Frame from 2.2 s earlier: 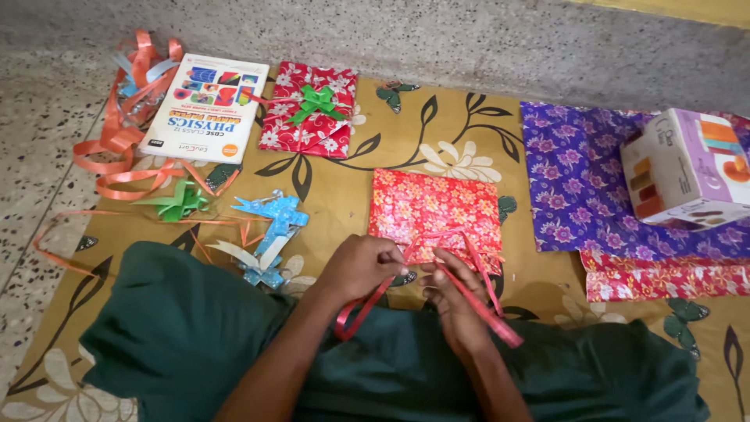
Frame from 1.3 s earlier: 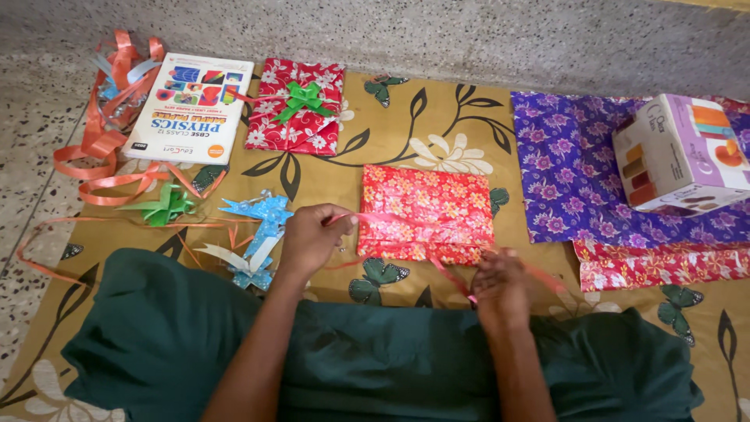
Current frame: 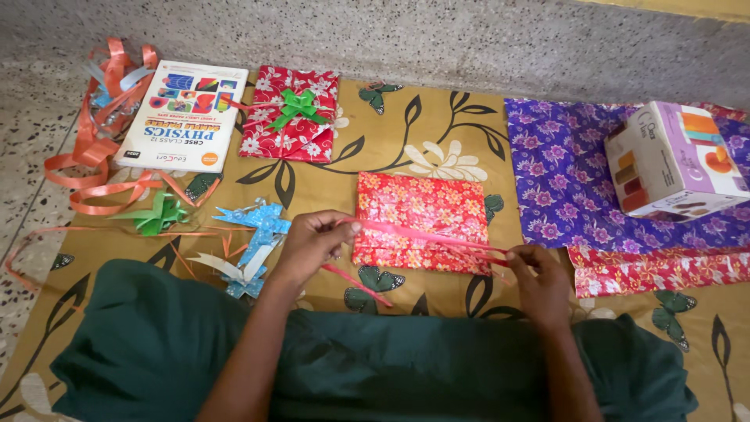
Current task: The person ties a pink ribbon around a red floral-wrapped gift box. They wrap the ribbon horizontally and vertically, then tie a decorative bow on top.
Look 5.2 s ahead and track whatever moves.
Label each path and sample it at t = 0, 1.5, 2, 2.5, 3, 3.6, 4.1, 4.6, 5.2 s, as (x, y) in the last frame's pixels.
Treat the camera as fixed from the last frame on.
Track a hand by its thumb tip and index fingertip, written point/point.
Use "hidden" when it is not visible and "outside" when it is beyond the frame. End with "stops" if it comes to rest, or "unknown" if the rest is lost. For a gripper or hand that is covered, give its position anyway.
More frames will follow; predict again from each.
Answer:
pink ribbon: (428, 237) (459, 268) (414, 280) (411, 282) (412, 265) (408, 281) (408, 288) (403, 291) (409, 282)
left hand: (357, 228)/(357, 228) (326, 212)/(333, 212) (411, 285)/(414, 278) (378, 237)/(379, 239) (327, 203)/(328, 211) (407, 279)/(404, 279) (404, 262)/(402, 263) (350, 217)/(354, 214) (404, 266)/(401, 266)
right hand: (513, 255)/(513, 254) (458, 269)/(459, 271) (413, 287)/(410, 290) (420, 287)/(416, 288) (440, 282)/(437, 284) (410, 292)/(409, 273) (406, 295)/(409, 294) (409, 303)/(408, 304) (412, 289)/(413, 291)

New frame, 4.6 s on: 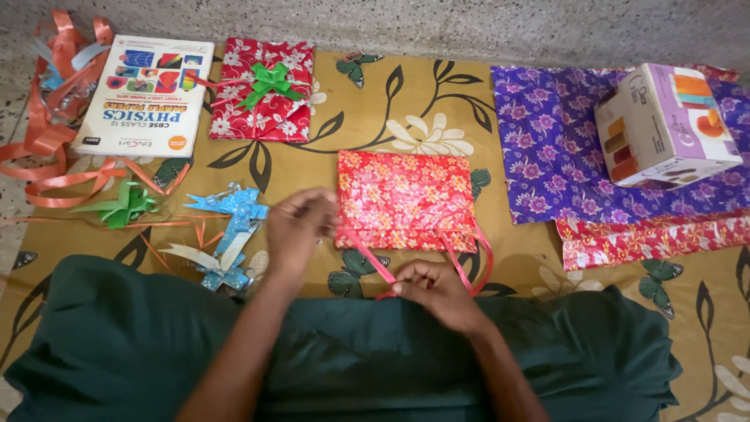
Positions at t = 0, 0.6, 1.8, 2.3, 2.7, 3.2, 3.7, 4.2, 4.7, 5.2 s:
pink ribbon: (388, 277) (394, 267) (395, 265) (392, 255) (402, 254) (400, 254) (397, 245) (389, 218) (432, 160) (381, 218)
left hand: (328, 200)/(332, 197) (388, 251)/(385, 251) (382, 235)/(381, 237) (379, 233)/(380, 235) (399, 263)/(396, 260) (390, 247)/(393, 253) (387, 232)/(388, 236) (339, 191)/(346, 191) (263, 191)/(250, 192) (382, 224)/(378, 209)
right hand: (395, 288)/(394, 289) (397, 273)/(398, 276) (400, 279)/(404, 280) (403, 275)/(401, 267) (405, 266)/(405, 263) (407, 266)/(404, 261) (408, 256)/(406, 259) (409, 234)/(406, 229) (467, 170)/(464, 167) (391, 222)/(389, 214)

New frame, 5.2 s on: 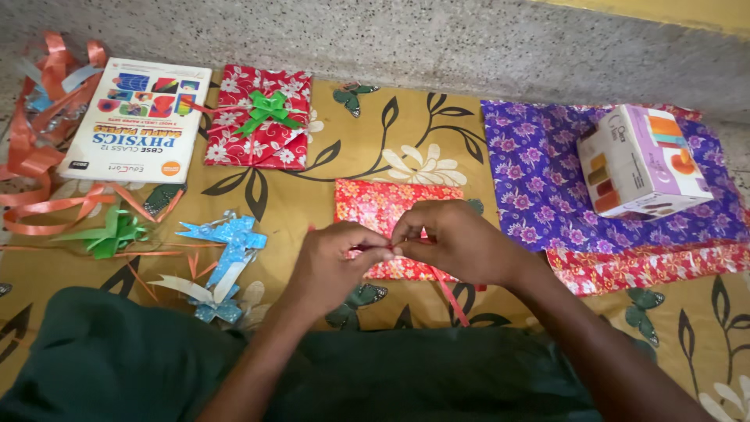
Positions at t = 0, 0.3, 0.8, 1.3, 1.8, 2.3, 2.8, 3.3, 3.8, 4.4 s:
pink ribbon: (393, 249) (397, 238) (417, 224) (439, 229) (437, 257) (403, 256) (409, 244) (409, 234) stops
left hand: (393, 254)/(389, 240) (370, 239)/(371, 233) (323, 228)/(320, 224) (322, 230)/(314, 227) (357, 252)/(356, 247) (353, 245)/(350, 241) (334, 240)/(331, 237) (331, 228)/(326, 226) (334, 230)/(334, 225) (351, 234)/(346, 235)
right hand: (402, 253)/(399, 244) (425, 244)/(421, 239) (512, 225)/(511, 229) (553, 228)/(553, 225) (365, 267)/(360, 237) (421, 263)/(419, 265) (472, 249)/(470, 255) (472, 238)/(473, 239) (462, 242)/(470, 242) (464, 241)/(471, 241)

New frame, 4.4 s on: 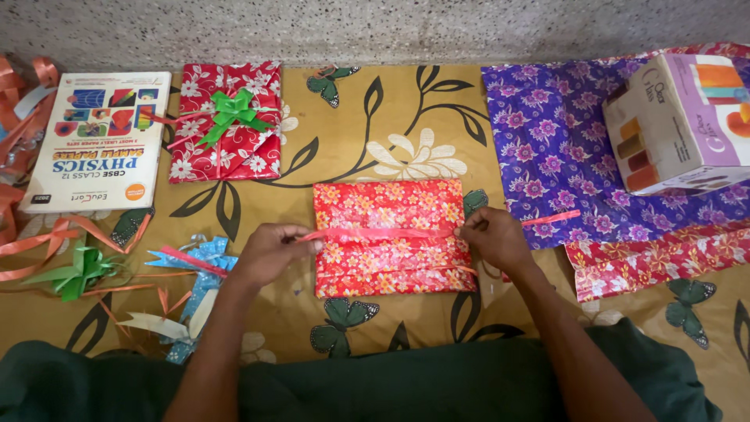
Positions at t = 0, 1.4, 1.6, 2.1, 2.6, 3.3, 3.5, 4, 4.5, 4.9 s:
red gift with yellow floral wrapping: (393, 237) (393, 237) (393, 237) (393, 237) (397, 237) (396, 238) (396, 236) (392, 232) (398, 183) (397, 181)
pink ribbon: (389, 233) (395, 233) (393, 233) (395, 234) (397, 234) (394, 224) (394, 220) (391, 223) (396, 195) (397, 189)
left hand: (319, 243)/(317, 241) (319, 232)/(310, 237) (316, 232)/(310, 239) (317, 235)/(313, 236) (318, 231)/(319, 232) (308, 226)/(312, 229) (306, 223)/(309, 221) (301, 219)/(310, 211) (297, 185)/(300, 182) (287, 184)/(298, 181)
right hand: (459, 232)/(468, 230) (471, 228)/(475, 230) (469, 228)/(473, 228) (471, 230)/(475, 229) (475, 229)/(477, 231) (479, 226)/(474, 229) (480, 224)/(476, 224) (478, 227)/(471, 228) (498, 187)/(497, 192) (498, 184)/(490, 180)

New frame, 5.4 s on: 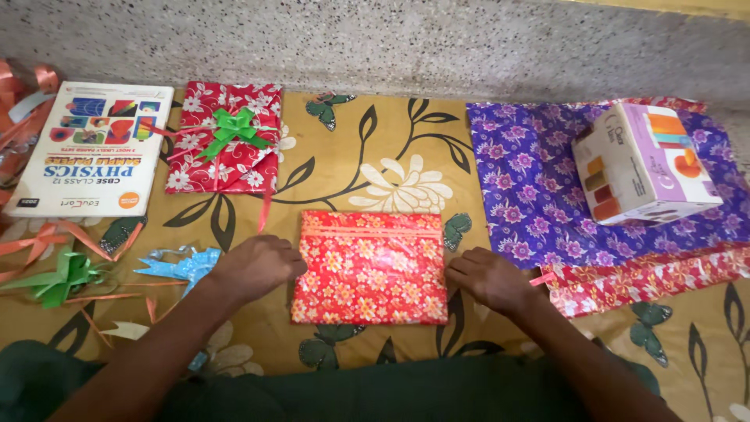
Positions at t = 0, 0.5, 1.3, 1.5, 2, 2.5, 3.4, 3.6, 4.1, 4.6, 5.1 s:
pink ribbon: (265, 213) (456, 271) (390, 268) (399, 265) (399, 261) (383, 262) (389, 263) (394, 262) (388, 251) (386, 241) (354, 206)
left hand: (284, 271)/(293, 268) (278, 258)/(274, 261) (406, 251)/(403, 253) (424, 247)/(424, 251) (407, 243)/(430, 228) (325, 269)/(325, 265) (372, 261)/(371, 259) (380, 259)/(379, 256) (386, 261)/(389, 256) (363, 233)/(367, 227) (311, 202)/(313, 192)
right hand: (463, 280)/(450, 271) (486, 265)/(468, 257) (394, 273)/(394, 265) (400, 270)/(392, 254) (397, 265)/(396, 262) (399, 260)/(400, 271) (410, 259)/(407, 259) (412, 257)/(408, 257) (394, 250)/(392, 245) (439, 222)/(438, 218) (493, 235)/(487, 233)

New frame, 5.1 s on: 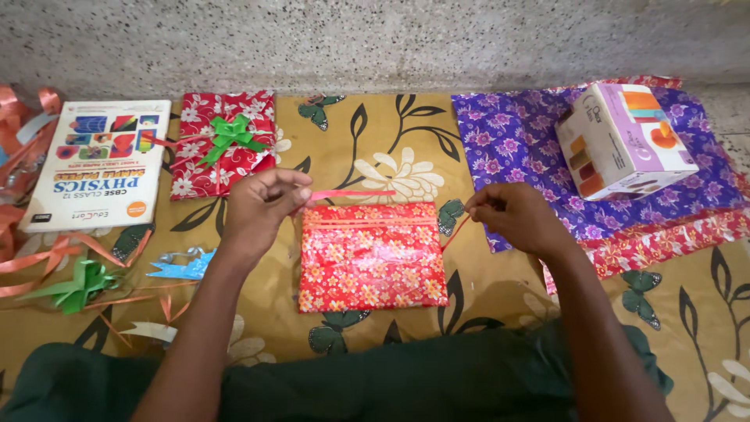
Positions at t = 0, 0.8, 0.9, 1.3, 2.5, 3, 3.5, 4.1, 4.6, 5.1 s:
pink ribbon: (346, 195) (410, 207) (412, 221) (393, 209) (395, 249) (385, 258) (367, 253) (377, 250) stops
left hand: (306, 193)/(308, 184) (397, 209)/(403, 203) (399, 218)/(405, 216) (399, 227)/(403, 227) (355, 222)/(359, 221) (335, 244)/(339, 244) (340, 246)/(344, 244) (373, 251)/(376, 251) stops
right hand: (475, 212)/(471, 212) (435, 215)/(428, 210) (417, 218)/(409, 216) (393, 214)/(384, 208) (447, 254)/(448, 254) (445, 264)/(451, 252) (389, 251)/(387, 246) stops

